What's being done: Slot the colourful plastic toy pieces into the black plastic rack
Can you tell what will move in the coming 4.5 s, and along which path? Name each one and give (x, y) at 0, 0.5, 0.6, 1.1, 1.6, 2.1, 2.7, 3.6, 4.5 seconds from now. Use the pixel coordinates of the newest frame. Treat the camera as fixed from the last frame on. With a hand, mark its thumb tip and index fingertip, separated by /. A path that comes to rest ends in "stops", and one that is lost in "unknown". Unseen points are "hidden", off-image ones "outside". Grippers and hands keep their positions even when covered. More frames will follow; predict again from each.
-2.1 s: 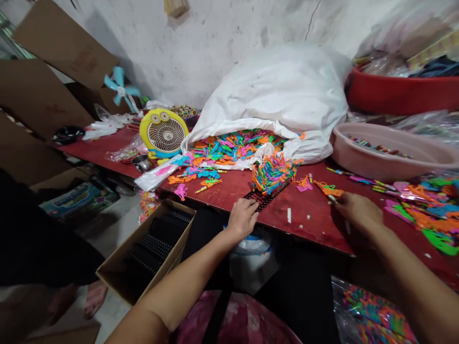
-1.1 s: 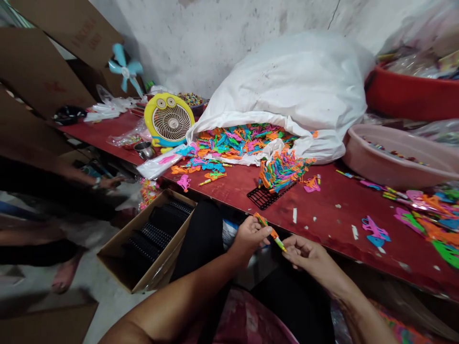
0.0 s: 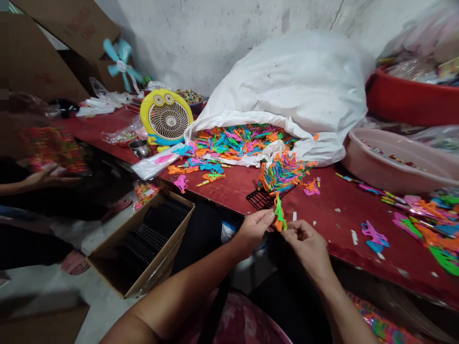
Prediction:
orange and green toy piece: (280, 216) (289, 217) (290, 217) (307, 203) (296, 196) (286, 199) (284, 193) (284, 197) hidden
left hand: (280, 215)/(285, 218) (279, 224)/(282, 228) (282, 226)/(286, 229) (275, 203)/(270, 194) (271, 192)/(261, 176) (269, 191)/(263, 178) (266, 193)/(265, 181) (261, 195)/(264, 186) (285, 193)/(284, 193)
right hand: (279, 230)/(284, 230) (282, 227)/(283, 229) (282, 227)/(285, 231) (291, 209)/(295, 213) (284, 200)/(285, 200) (281, 202)/(280, 199) (279, 199)/(281, 202) (277, 202)/(278, 205) (288, 204)/(283, 202)

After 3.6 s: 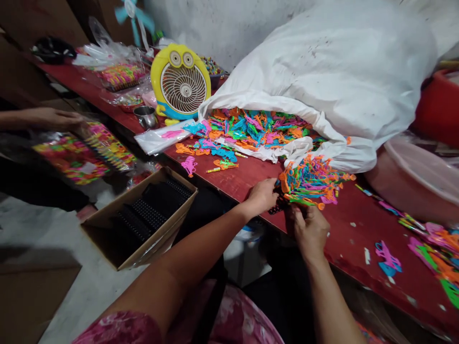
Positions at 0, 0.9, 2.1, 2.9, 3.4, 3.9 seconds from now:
black plastic rack with toys: (296, 192) (312, 191) (313, 187) (310, 185) (298, 177) (309, 178)
orange and green toy piece: (304, 202) hidden hidden hidden (288, 179) (283, 193)
left hand: (276, 194)/(281, 185) (312, 199)/(309, 199) (312, 185)/(310, 185) (306, 182)/(303, 181) (288, 178)/(284, 176) (288, 185)/(280, 184)
right hand: (296, 206)/(294, 209) (305, 210)/(299, 206) (295, 199)/(293, 195) (318, 186)/(314, 183) (314, 188)/(312, 186) (329, 191)/(323, 187)

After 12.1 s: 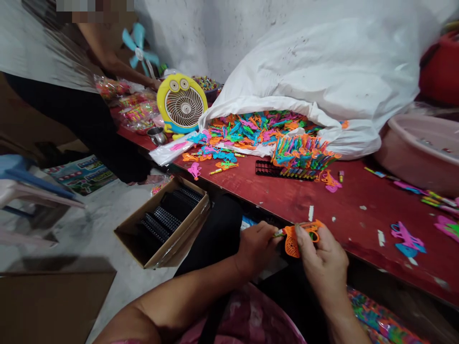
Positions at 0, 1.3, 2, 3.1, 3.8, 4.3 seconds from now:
black plastic rack with toys: (293, 166) (293, 166) (292, 166) (308, 188) (304, 190) (301, 192)
orange and green toy piece: (297, 237) (289, 203) (348, 190) stops
left hand: (280, 237)/(279, 239) (291, 220)/(286, 227) (270, 188)/(272, 177) (310, 187)/(315, 157) (315, 180)/(316, 161) (306, 179)/(321, 160)
right hand: (299, 228)/(298, 234) (291, 217)/(285, 211) (345, 198)/(346, 205) (318, 184)/(312, 172) (306, 186)/(300, 180) (301, 187)/(295, 183)

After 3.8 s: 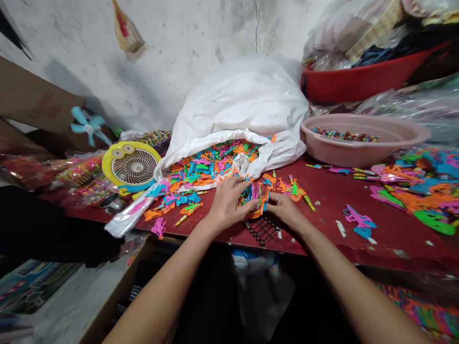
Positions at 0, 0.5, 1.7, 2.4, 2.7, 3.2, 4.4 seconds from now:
black plastic rack with toys: (257, 212) (256, 215) (248, 216) (229, 200) (227, 198) (228, 196) (222, 194)
left hand: (258, 202)/(254, 183) (252, 203)/(257, 182) (252, 206)/(252, 191) (226, 201)/(225, 197) (223, 199)/(224, 190) (226, 212)/(226, 209) (220, 209)/(221, 213)
right hand: (259, 206)/(254, 201) (258, 207)/(253, 205) (254, 212)/(251, 210) (231, 210)/(231, 210) (229, 208)/(231, 211) (246, 191)/(241, 180) (242, 195)/(240, 190)

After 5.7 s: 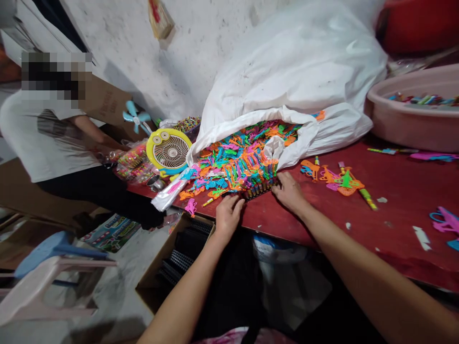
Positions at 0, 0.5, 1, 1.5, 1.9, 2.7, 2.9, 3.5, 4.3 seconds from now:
black plastic rack with toys: (252, 185) (250, 188) (250, 187) (249, 186) (251, 186) (270, 189) (269, 189) (270, 197) (269, 200)
orange and green toy piece: (350, 183) (350, 183) (350, 183) (350, 183) (345, 184) (371, 184) (349, 187) (316, 197) (303, 203)
left hand: (242, 200)/(241, 204) (242, 182)/(239, 182) (241, 182)/(239, 181) (225, 194)/(225, 189) (240, 212)/(241, 203) (292, 233)/(287, 216) (291, 232)/(287, 216) (283, 237)/(282, 221) (277, 233)/(279, 228)
right hand: (274, 187)/(273, 185) (272, 188)/(272, 185) (272, 188)/(272, 185) (275, 189)/(273, 181) (349, 186)/(347, 181) (375, 197)/(376, 194) (346, 199)/(357, 199) (302, 208)/(307, 216) (290, 210)/(286, 206)

